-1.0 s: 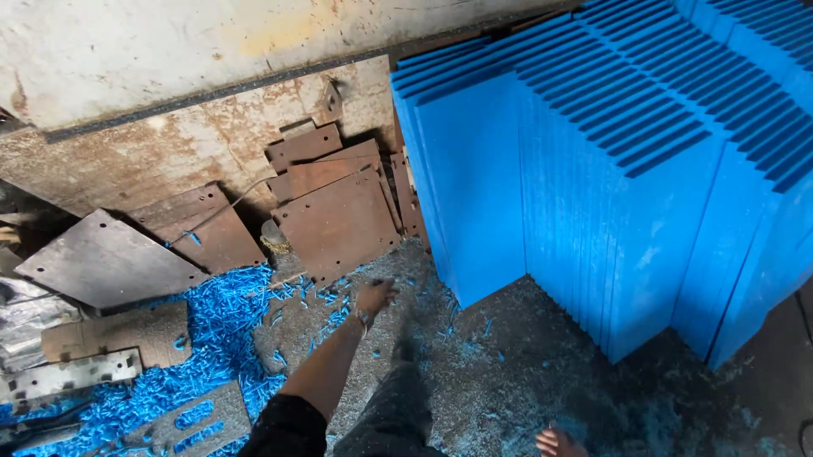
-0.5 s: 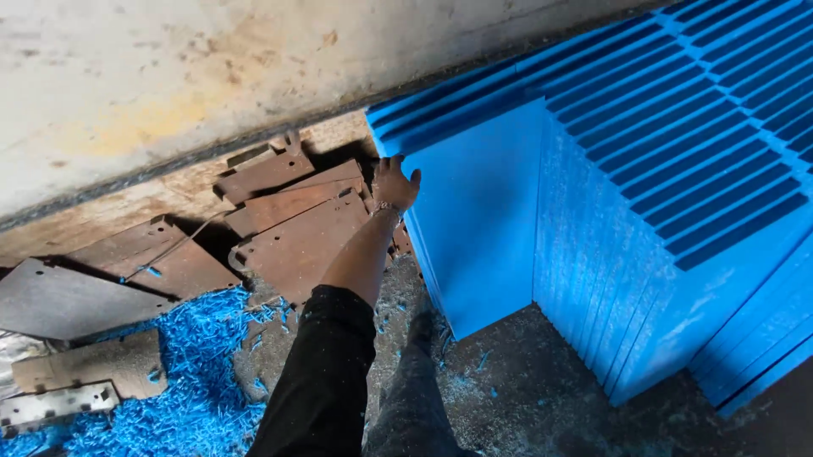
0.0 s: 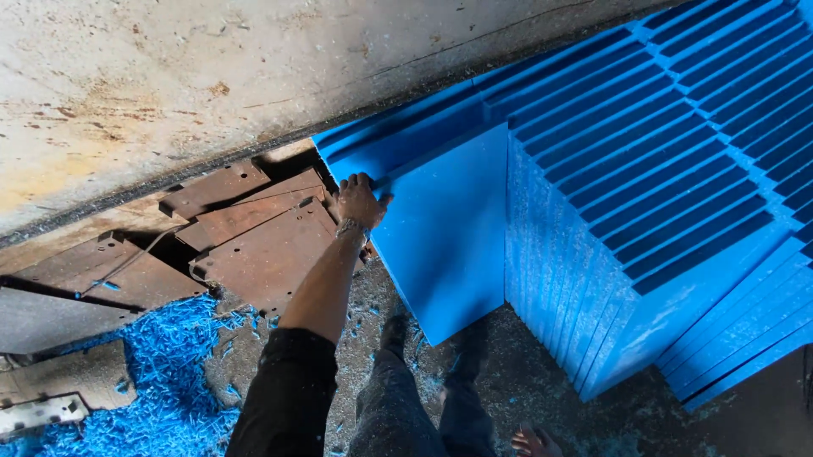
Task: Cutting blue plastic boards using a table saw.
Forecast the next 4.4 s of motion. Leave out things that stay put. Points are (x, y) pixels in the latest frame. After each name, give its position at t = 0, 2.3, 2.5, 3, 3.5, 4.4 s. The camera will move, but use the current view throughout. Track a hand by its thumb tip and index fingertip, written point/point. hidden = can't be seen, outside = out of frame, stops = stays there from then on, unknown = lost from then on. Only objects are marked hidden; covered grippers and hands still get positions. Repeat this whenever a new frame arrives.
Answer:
blue plastic board: (445, 228) outside outside outside outside outside
left hand: (390, 201)/(363, 185) outside unknown

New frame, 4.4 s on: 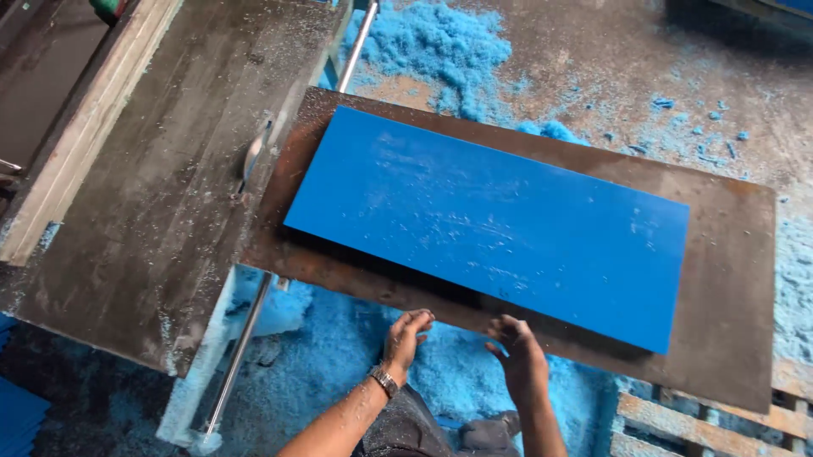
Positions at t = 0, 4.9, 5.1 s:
blue plastic board: (495, 222) (348, 116) (304, 128)
left hand: (420, 317)/(426, 314) (470, 100)/(470, 112) (438, 119)/(438, 128)
right hand: (524, 330)/(508, 322) (278, 74)/(289, 75) (245, 84)/(260, 84)

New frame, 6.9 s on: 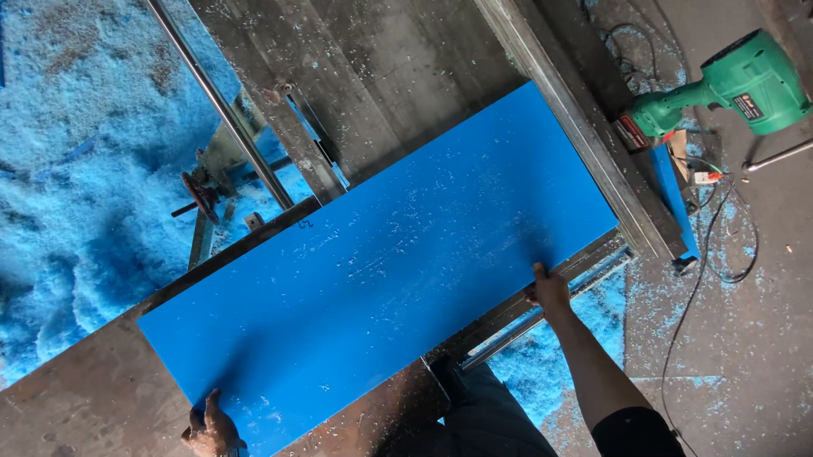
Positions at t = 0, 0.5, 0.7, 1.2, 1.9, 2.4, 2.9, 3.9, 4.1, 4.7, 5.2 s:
blue plastic board: (387, 273) (377, 272) (390, 259) (397, 264) (399, 264) (414, 252) (402, 262) (412, 239) (412, 235) (404, 231) (404, 224)
rusty metal sliding saw table: (152, 394) (152, 394) (152, 394) (152, 394) (152, 394) outside (171, 436) (163, 455) outside (149, 449) (147, 436)
left hand: (216, 392)/(208, 399) (213, 397)/(202, 410) (227, 395)/(198, 413) (343, 404)/(288, 380) (356, 400)/(304, 373) (361, 394)/(305, 369) (359, 396)/(301, 371) (360, 382)/(300, 360) (359, 381)/(301, 357) (352, 376)/(293, 349) (351, 371)/(291, 344)
right hand: (536, 265)/(531, 281) (528, 257)/(522, 276) (533, 250)/(530, 270) (534, 275)/(537, 263) (515, 287)/(517, 242) (518, 289)/(523, 242) (517, 289)/(523, 241) (516, 273)/(519, 228) (517, 271)/(519, 226) (514, 267)/(516, 220) (514, 263)/(516, 214)

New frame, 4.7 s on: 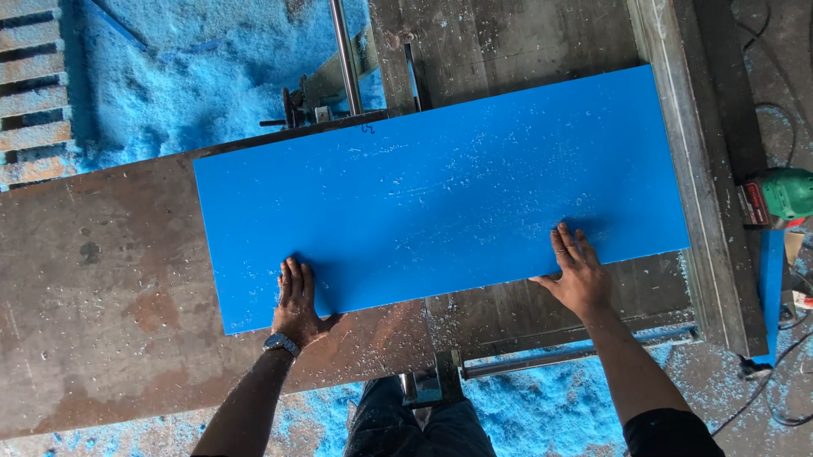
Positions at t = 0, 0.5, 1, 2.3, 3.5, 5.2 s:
blue plastic board: (441, 201) (443, 194) (440, 192) (444, 157) (427, 122) (289, 55)
rusty metal sliding saw table: (159, 282) (162, 270) (176, 260) (178, 226) (225, 176) (170, 80)
left hand: (342, 312)/(302, 265) (343, 306)/(302, 259) (344, 303)/(303, 254) (345, 272)/(303, 222) (336, 239)/(294, 186) (294, 137)/(260, 82)
right hand: (534, 280)/(554, 232) (536, 275)/(556, 226) (536, 271)/(559, 222) (536, 235)/(555, 187) (532, 206)/(551, 152) (575, 49)/(587, 41)

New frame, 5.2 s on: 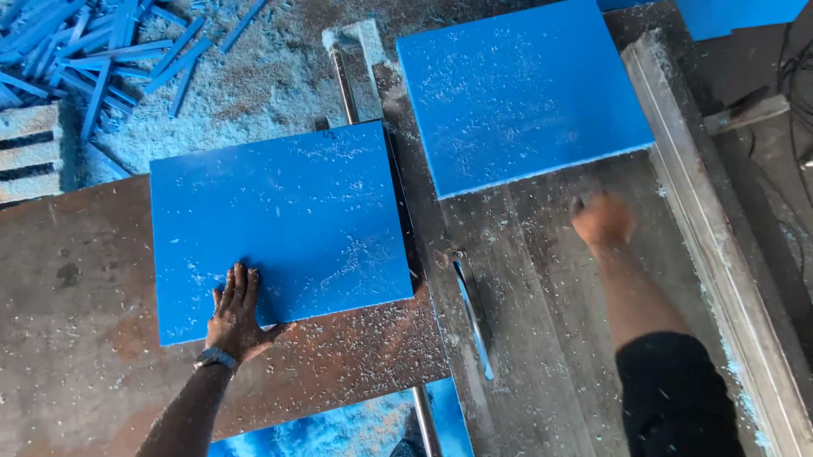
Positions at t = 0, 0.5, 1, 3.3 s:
blue plastic board: (280, 232) (275, 212) (287, 190) (369, 436)
rusty metal sliding saw table: (146, 317) (72, 320) (54, 284) (180, 179)
left hand: (292, 323)/(249, 268) (293, 300)/(252, 249) (301, 275)/(265, 227) (230, 390)/(238, 367)

